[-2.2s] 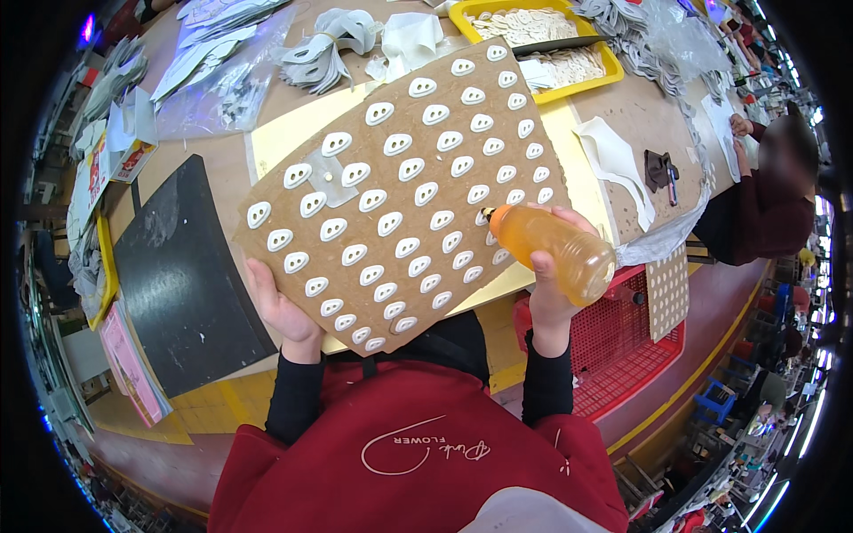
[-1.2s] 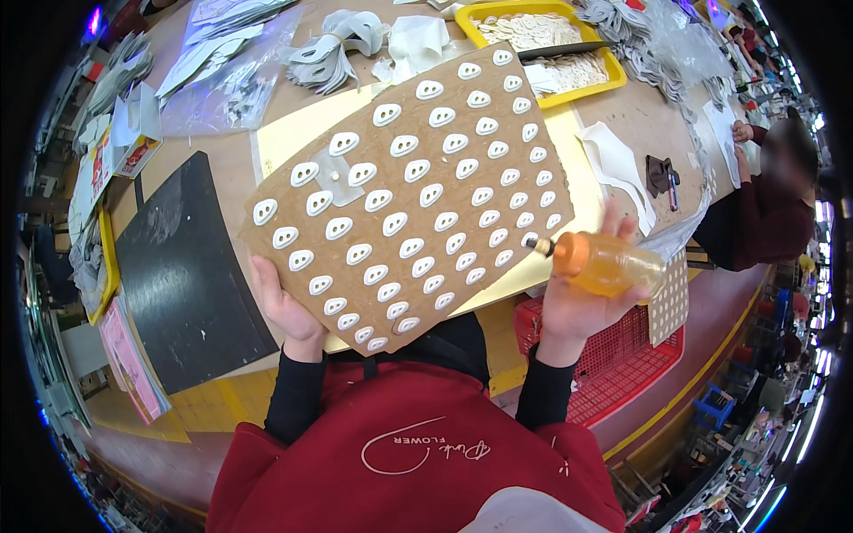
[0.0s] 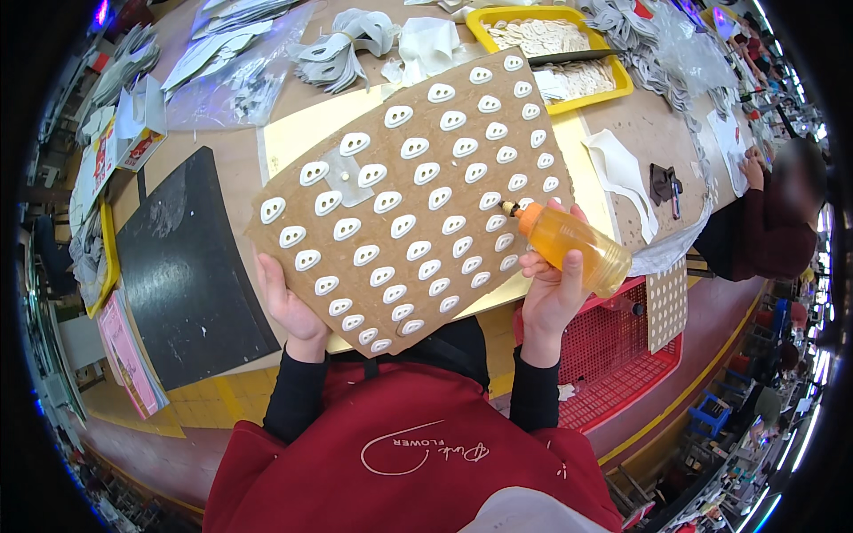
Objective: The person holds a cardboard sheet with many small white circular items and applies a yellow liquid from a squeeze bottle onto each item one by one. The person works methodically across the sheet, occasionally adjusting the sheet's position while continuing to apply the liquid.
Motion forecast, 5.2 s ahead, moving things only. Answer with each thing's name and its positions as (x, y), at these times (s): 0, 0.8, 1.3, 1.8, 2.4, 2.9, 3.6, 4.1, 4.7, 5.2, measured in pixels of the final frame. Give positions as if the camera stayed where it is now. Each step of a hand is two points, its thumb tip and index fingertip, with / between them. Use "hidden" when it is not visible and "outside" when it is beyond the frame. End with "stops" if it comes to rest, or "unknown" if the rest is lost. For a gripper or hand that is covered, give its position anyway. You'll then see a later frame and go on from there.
squeeze bottle with orange cap: (570, 245) (562, 250) (552, 247) (558, 238) (569, 234) (562, 246) (573, 227) (568, 233) (552, 234) (580, 187)
right hand: (575, 247)/(575, 207) (559, 252)/(564, 206) (534, 251)/(552, 198) (529, 234)/(557, 189) (543, 229)/(566, 188) (564, 250)/(560, 202) (578, 229)/(576, 186) (562, 234)/(569, 188) (504, 241)/(556, 181) (572, 180)/(583, 147)

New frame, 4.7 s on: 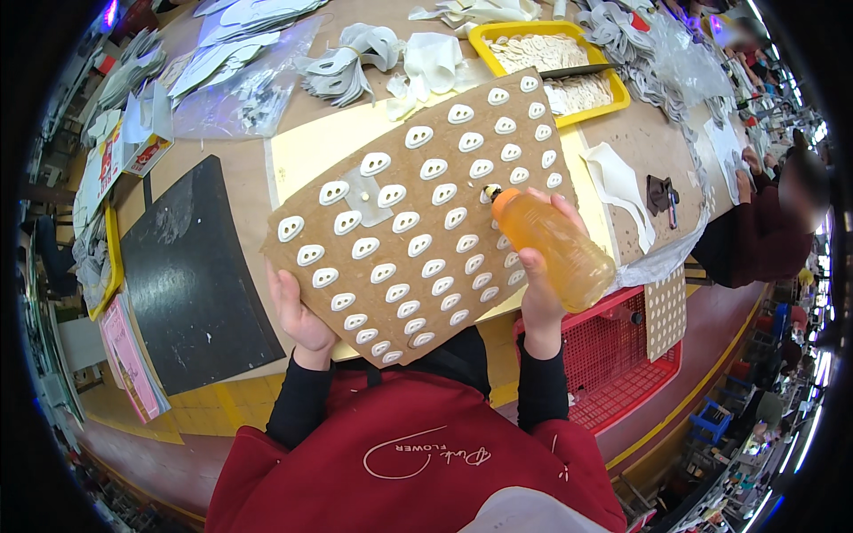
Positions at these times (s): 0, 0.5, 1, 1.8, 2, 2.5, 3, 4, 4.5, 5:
squeeze bottle with orange cap: (552, 245) (578, 200) (543, 137) (504, 143) (501, 141) (525, 134) (537, 143) (609, 184) (559, 197) (549, 205)
right hand: (505, 253)/(555, 195) (570, 193)/(581, 161) (531, 128)/(526, 129) (472, 152)/(480, 139) (469, 155)/(478, 141) (495, 142)/(502, 133) (511, 146)/(517, 139) (642, 196)/(598, 140) (556, 189)/(554, 162) (531, 203)/(548, 169)

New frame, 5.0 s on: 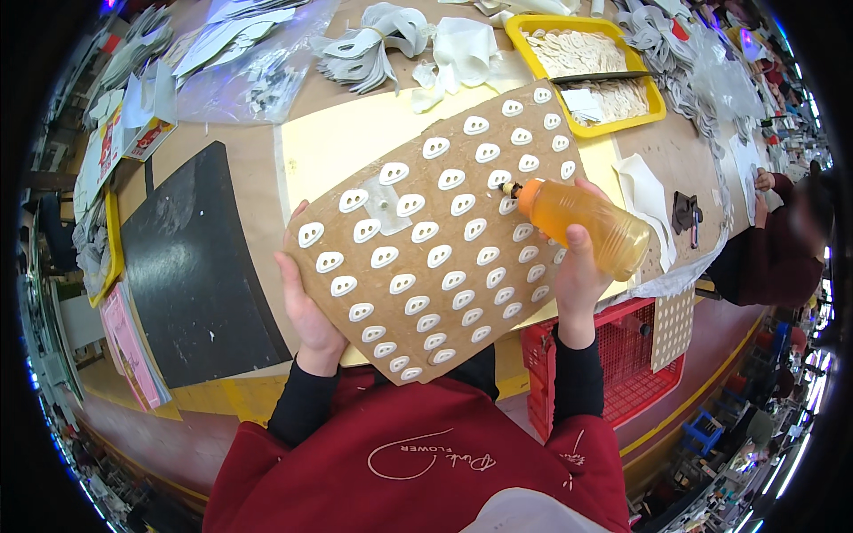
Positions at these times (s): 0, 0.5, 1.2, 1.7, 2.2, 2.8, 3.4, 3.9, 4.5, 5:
squeeze bottle with orange cap: (582, 224) (582, 231) (567, 236) (575, 205) (588, 169) (593, 161) (622, 196) (592, 188) (574, 195) (570, 177)
right hand: (566, 221)/(584, 183) (556, 233)/(584, 183) (522, 243)/(561, 182) (531, 203)/(564, 161) (555, 165)/(571, 147) (558, 161)/(570, 150) (635, 191)/(604, 153) (576, 181)/(589, 148) (538, 193)/(569, 143) (527, 177)/(560, 131)

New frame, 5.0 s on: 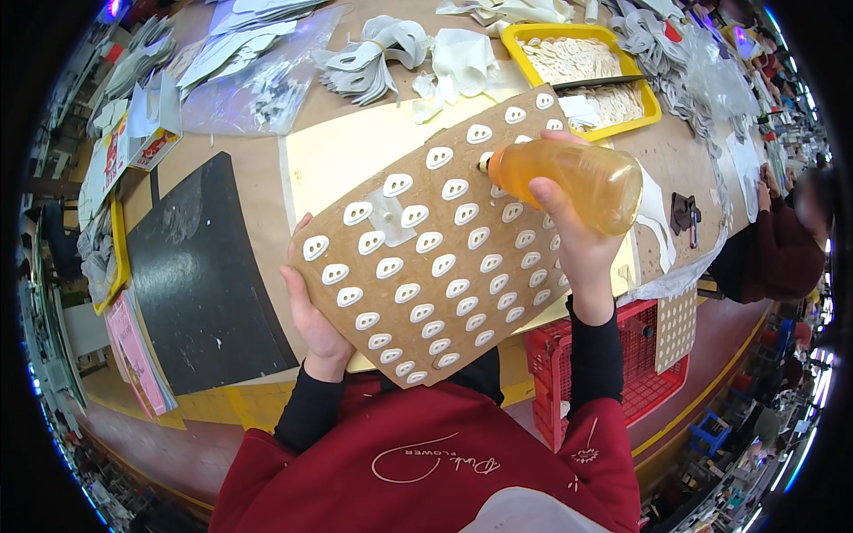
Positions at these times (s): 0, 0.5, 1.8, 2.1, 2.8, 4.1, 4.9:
squeeze bottle with orange cap: (566, 181) (582, 185) (588, 151) (618, 154) (574, 157) (579, 122) (583, 124)
right hand: (525, 183)/(556, 137) (547, 183)/(577, 144) (560, 146)/(575, 128) (617, 142)/(607, 121) (547, 153)/(569, 119) (552, 112)/(565, 99) (553, 117)/(566, 103)

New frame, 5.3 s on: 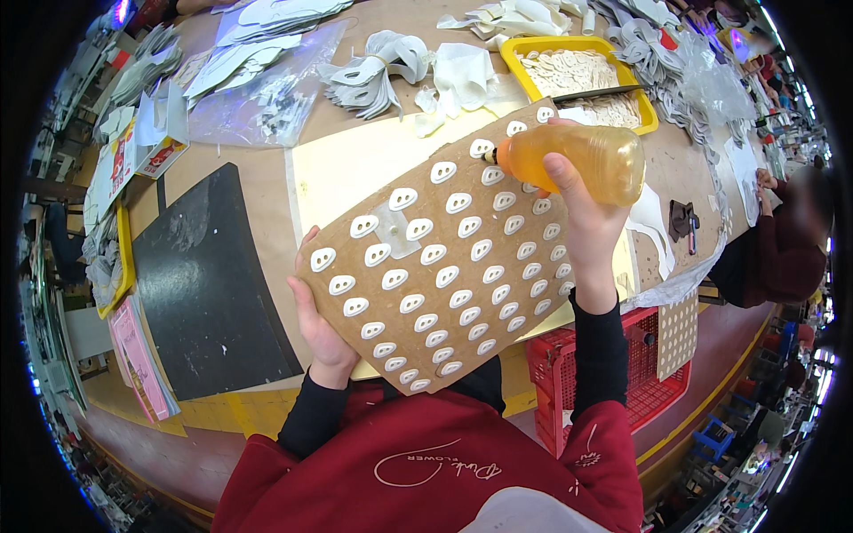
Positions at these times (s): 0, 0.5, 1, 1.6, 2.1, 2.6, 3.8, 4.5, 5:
squeeze bottle with orange cap: (572, 161) (632, 229) (606, 334) (587, 345) (577, 358) (561, 363) (575, 344) (577, 352) (574, 340)
right hand: (545, 156)/(562, 127) (668, 230)/(626, 187) (615, 343)/(605, 300) (585, 353)/(584, 308) (557, 374)/(572, 323) (532, 378)/(559, 327) (544, 353)/(566, 307) (566, 369)/(577, 312) (558, 359)/(577, 302)

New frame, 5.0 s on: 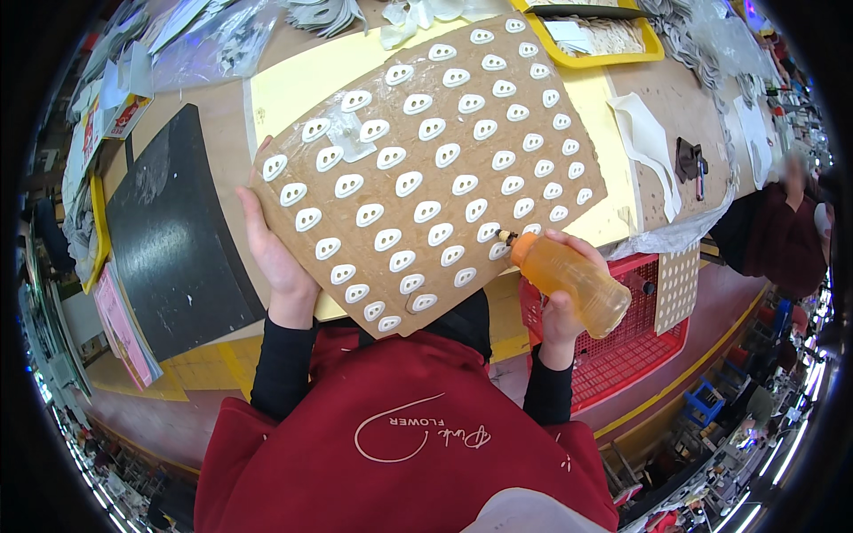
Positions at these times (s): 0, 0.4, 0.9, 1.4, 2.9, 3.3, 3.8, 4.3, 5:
squeeze bottle with orange cap: (569, 278) (565, 285) (542, 296) (542, 298) (575, 263) (580, 259) (567, 252) (559, 262) (539, 267)
right hand: (550, 300)/(573, 234) (539, 304)/(566, 239) (501, 317)/(538, 251) (495, 310)/(538, 249) (537, 266)/(570, 215) (569, 272)/(572, 216) (539, 262)/(567, 205) (521, 277)/(556, 211) (483, 274)/(526, 217)

